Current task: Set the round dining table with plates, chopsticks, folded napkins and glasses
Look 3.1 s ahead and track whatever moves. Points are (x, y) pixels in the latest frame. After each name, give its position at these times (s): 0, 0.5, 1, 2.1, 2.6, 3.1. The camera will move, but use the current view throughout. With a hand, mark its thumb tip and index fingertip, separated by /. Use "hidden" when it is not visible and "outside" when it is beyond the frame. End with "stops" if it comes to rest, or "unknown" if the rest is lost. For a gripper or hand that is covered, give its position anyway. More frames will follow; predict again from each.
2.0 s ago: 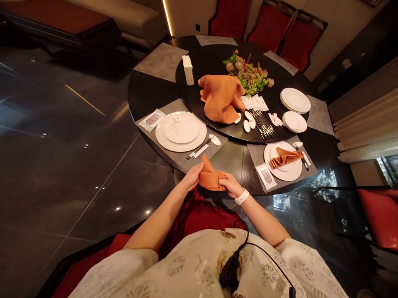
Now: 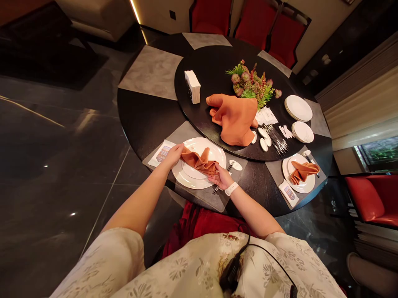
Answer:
left hand: (185, 144)/(186, 148) (180, 146)/(179, 149) (170, 146)/(169, 148) (275, 158)/(262, 160) unknown
right hand: (215, 163)/(209, 167) (216, 166)/(211, 170) (241, 186)/(238, 189) (324, 221)/(321, 222) (346, 189)/(342, 189) (364, 168)/(361, 169)

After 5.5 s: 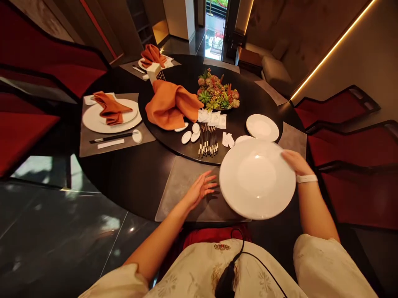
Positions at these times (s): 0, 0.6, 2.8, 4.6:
large white plate: hidden (211, 194) (203, 190) (203, 190)
small white floral plate: (244, 140) (244, 140) (212, 185) (206, 184)
left hand: (206, 175)/(213, 173) (193, 195)/(194, 197) unknown

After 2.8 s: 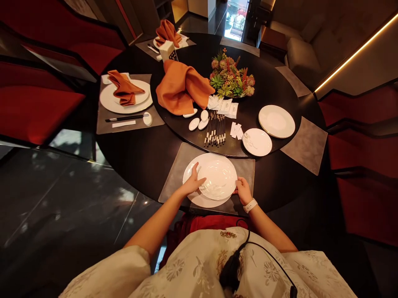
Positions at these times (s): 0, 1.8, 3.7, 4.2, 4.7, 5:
large white plate: (277, 121) (277, 121) (311, 141) (307, 142) stops
small white floral plate: (257, 142) (257, 142) (309, 160) (312, 146) (313, 138) (312, 139)
right hand: (234, 181)/(236, 179) (252, 164)/(253, 167) (318, 142)/(317, 143) (315, 143)/(314, 145) (314, 145)/(317, 145) (313, 142)/(313, 140)

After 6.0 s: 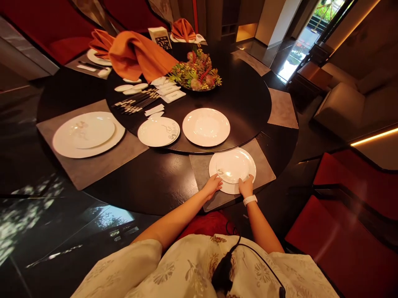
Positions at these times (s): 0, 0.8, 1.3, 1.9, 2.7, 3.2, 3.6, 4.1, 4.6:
pair of black chopsticks: hidden hidden (145, 115) (150, 129) (103, 156) (97, 158) (107, 161) (105, 160) (95, 160)
white oval chopstick rest: (123, 88) (123, 88) (123, 88) (136, 112) (124, 120) (123, 149) (123, 147) (122, 146) (118, 145)
left hand: (224, 179)/(223, 175) (123, 122)/(127, 122) (133, 122)/(136, 121) (142, 140)/(140, 137) (83, 172)/(96, 176) (79, 172)/(91, 175) (89, 172)/(93, 173) (85, 170)/(91, 169) (73, 168)/(77, 166)
right hand: (240, 179)/(248, 174) (190, 157)/(198, 153) (218, 153)/(224, 153) (136, 112)/(134, 112) (120, 115)/(126, 109) (126, 147)/(123, 145) (126, 154)/(131, 147) (127, 153)/(131, 145) (130, 138)/(135, 135)

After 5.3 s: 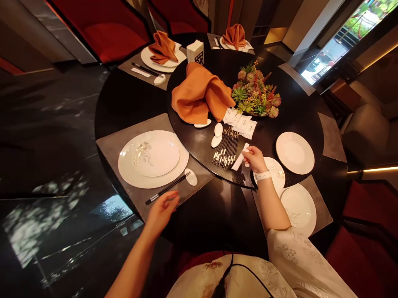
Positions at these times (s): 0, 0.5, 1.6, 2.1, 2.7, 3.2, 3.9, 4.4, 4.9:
slim white toothpick packet: (241, 157) (194, 192) (167, 196) stops
printed wet wipe packet: hidden hidden (243, 124) (252, 156) (211, 202) (117, 136) (116, 143) stops
printed wet wipe packet: hidden hidden (245, 126) (249, 166) (220, 215) (183, 213) (215, 228) (244, 225) (276, 241)
left hand: (181, 197)/(179, 192) (190, 197)/(190, 190) (159, 201)/(153, 199) (216, 182)/(211, 172) (196, 207)/(199, 196) (108, 142)/(104, 140) (160, 183)/(160, 168) (255, 249)/(250, 244) (286, 270)/(281, 272)
right hand: (240, 152)/(243, 152) (202, 194)/(205, 194) (243, 125)/(254, 125) (255, 166)/(248, 165) (211, 216)/(201, 221) (166, 214)/(164, 205) (207, 241)/(208, 247) (295, 285)/(292, 277) outside/(308, 293)

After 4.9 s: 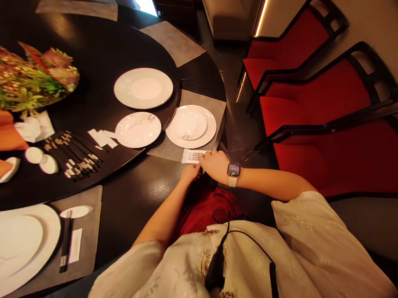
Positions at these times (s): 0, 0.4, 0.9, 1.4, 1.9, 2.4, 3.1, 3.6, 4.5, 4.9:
white oval chopstick rest: (9, 170) (9, 170) (9, 170) (9, 170) (9, 170) (9, 170) (18, 170) (8, 177) (91, 165) (85, 162)
pair of black chopsticks: hidden hidden hidden hidden hidden hidden hidden hidden (64, 161) (76, 148)
left hand: (206, 163)/(203, 168) (216, 180)/(211, 170) (207, 178)/(206, 170) (195, 185)/(191, 175) (130, 207)/(128, 200) (28, 180)/(29, 176) (19, 172)/(18, 172) (9, 181)/(25, 179) (73, 168)/(71, 172) (86, 162)/(90, 164)
right hand: (204, 162)/(204, 160) (192, 165)/(194, 166) unknown

